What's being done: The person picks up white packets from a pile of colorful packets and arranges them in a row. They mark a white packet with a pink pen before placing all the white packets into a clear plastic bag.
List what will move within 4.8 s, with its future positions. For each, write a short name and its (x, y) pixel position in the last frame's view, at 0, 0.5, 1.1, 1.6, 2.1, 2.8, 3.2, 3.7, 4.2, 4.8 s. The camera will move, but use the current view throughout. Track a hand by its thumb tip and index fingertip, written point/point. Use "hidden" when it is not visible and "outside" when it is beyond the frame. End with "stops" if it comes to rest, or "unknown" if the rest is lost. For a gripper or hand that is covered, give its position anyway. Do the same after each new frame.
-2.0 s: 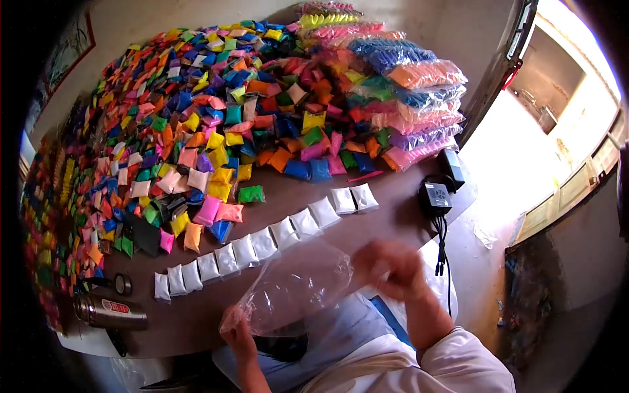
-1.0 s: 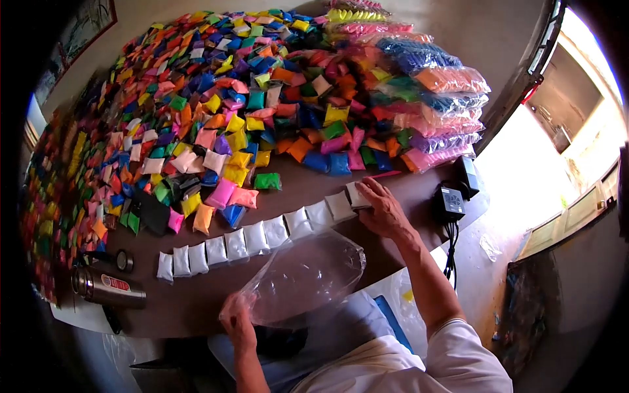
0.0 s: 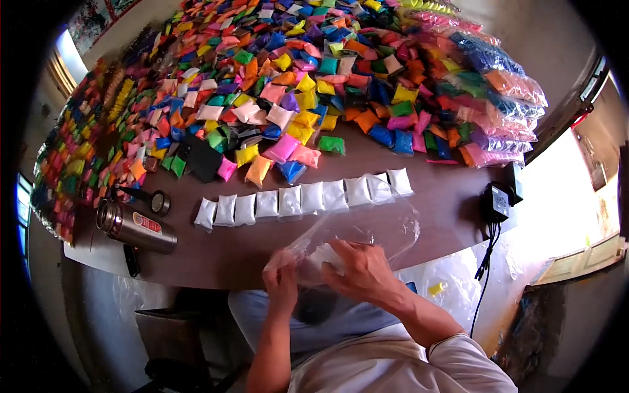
white packet: (329, 255) (314, 251) (304, 266) (302, 259) (310, 265) stops
white packet: (323, 260) (318, 256) (310, 268) (309, 261) (318, 262) (319, 262) (317, 263) (314, 261) (312, 261) (319, 264)
white packet: (399, 183) (399, 183) (399, 183) (399, 183) (399, 183) (380, 184) (426, 166) (339, 252) (332, 259) (337, 261)
white packet: (379, 188) (379, 188) (379, 188) (379, 188) (379, 188) (376, 190) (418, 174) (332, 258) (324, 262) (327, 264)
left hand: (286, 256)/(292, 256) (285, 252)/(293, 254) (283, 254)/(289, 251) (300, 256)/(296, 248) stops
right hand: (330, 267)/(333, 247) (317, 268)/(322, 241) (314, 286)/(311, 253) (315, 276)/(317, 255) (420, 187)/(415, 166) (390, 197)/(380, 174) (422, 186)/(420, 169) (340, 269)/(345, 241) (341, 274)/(338, 248) (378, 186)/(373, 171)

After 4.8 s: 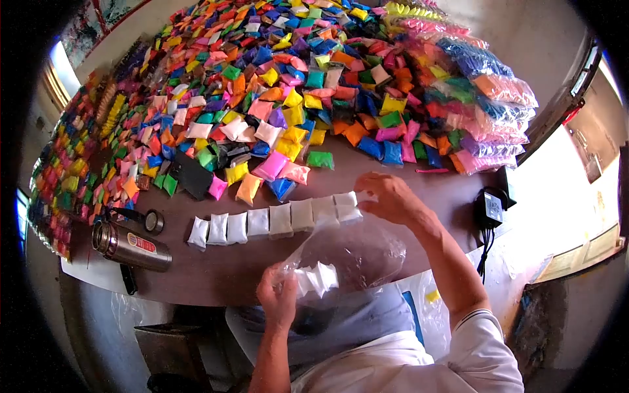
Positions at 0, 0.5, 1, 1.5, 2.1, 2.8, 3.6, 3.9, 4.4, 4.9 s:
white packet: (347, 206) (347, 193) (327, 202) (396, 271) (349, 269) (350, 267) (346, 269) (346, 269) (352, 266) (352, 266)
white packet: (324, 211) (324, 211) (324, 210) (386, 279) (337, 273) (338, 271) (336, 272) (333, 273) (340, 272) (340, 272)
white packet: (302, 215) (302, 215) (302, 215) (302, 215) (302, 215) (302, 215) (302, 215) (302, 215) (302, 217) (309, 199)
right hand: (367, 201)/(361, 187) (352, 206)/(343, 178) (337, 220)/(322, 189) (399, 296)/(381, 251) (344, 278)/(353, 252) (350, 277)/(358, 261) (354, 272)/(361, 268) (361, 271)/(359, 263) (301, 210)/(300, 202) (312, 208)/(308, 201)

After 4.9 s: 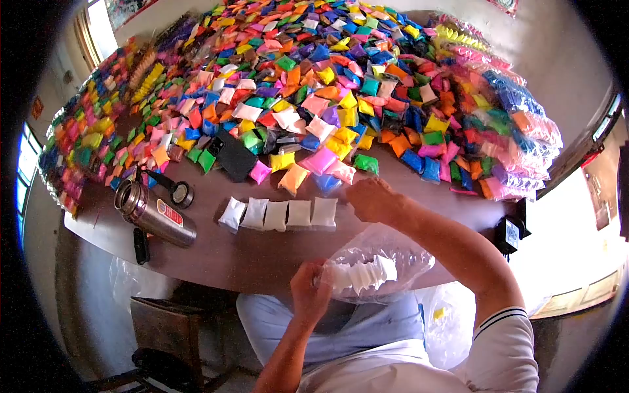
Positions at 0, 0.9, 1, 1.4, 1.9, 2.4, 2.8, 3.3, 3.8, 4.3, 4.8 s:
white packet: (351, 199) (362, 190) (404, 222) (406, 263) (407, 263) (408, 266) (407, 269) hidden hidden hidden hidden
white packet: (324, 213) (355, 202) (393, 231) (397, 265) (399, 266) (400, 269) (397, 271) hidden hidden hidden hidden
white packet: (299, 214) (299, 214) (299, 214) (299, 214) (299, 214) (299, 214) (299, 214) (294, 216) (280, 209) (281, 206) (422, 260)
white packet: (276, 216) (276, 216) (276, 216) (276, 216) (276, 216) (276, 216) (276, 216) (276, 216) (274, 218) (276, 214) (412, 264)
right hand: (357, 208)/(354, 200) (361, 218)/(356, 179) (395, 248)/(389, 202) (400, 272)/(408, 252) (410, 263)/(413, 257) (423, 259)/(419, 257) (396, 226)/(394, 219) (303, 221)/(298, 211) (289, 221)/(285, 198) (288, 226)/(285, 195) (417, 277)/(428, 259)

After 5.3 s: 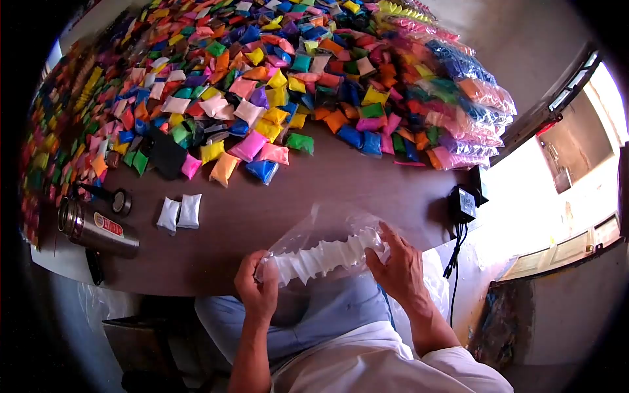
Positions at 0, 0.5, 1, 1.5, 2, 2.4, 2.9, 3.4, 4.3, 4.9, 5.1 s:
clear plastic bag: (326, 246) (329, 251) (302, 252) (337, 238) (315, 264) (328, 242) (327, 248) stops
white packet: (190, 211) (190, 211) (190, 211) (186, 214) (232, 226) (323, 256) (336, 252) (319, 258) hidden hidden hidden
right hand: (374, 250)/(380, 232) (380, 248)/(380, 235) (297, 248)/(290, 239) (193, 223)/(195, 215) (246, 235)/(246, 216) (341, 254)/(337, 261) (340, 262)/(341, 239) (329, 263)/(331, 253) (327, 317)/(333, 312) unknown

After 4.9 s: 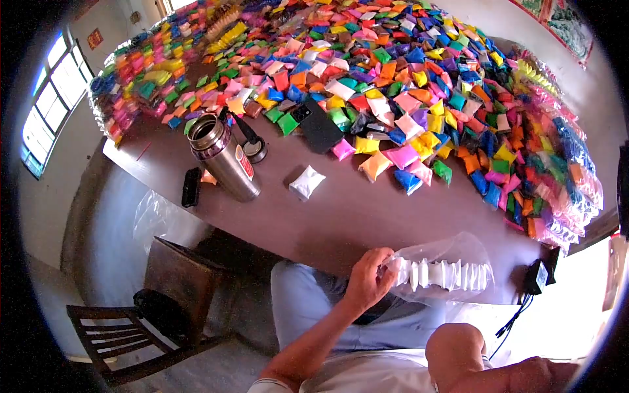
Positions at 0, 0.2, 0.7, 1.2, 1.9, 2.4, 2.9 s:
white packet: (307, 182) (307, 182) (307, 182) (307, 178) (315, 286) (487, 278) (468, 272)

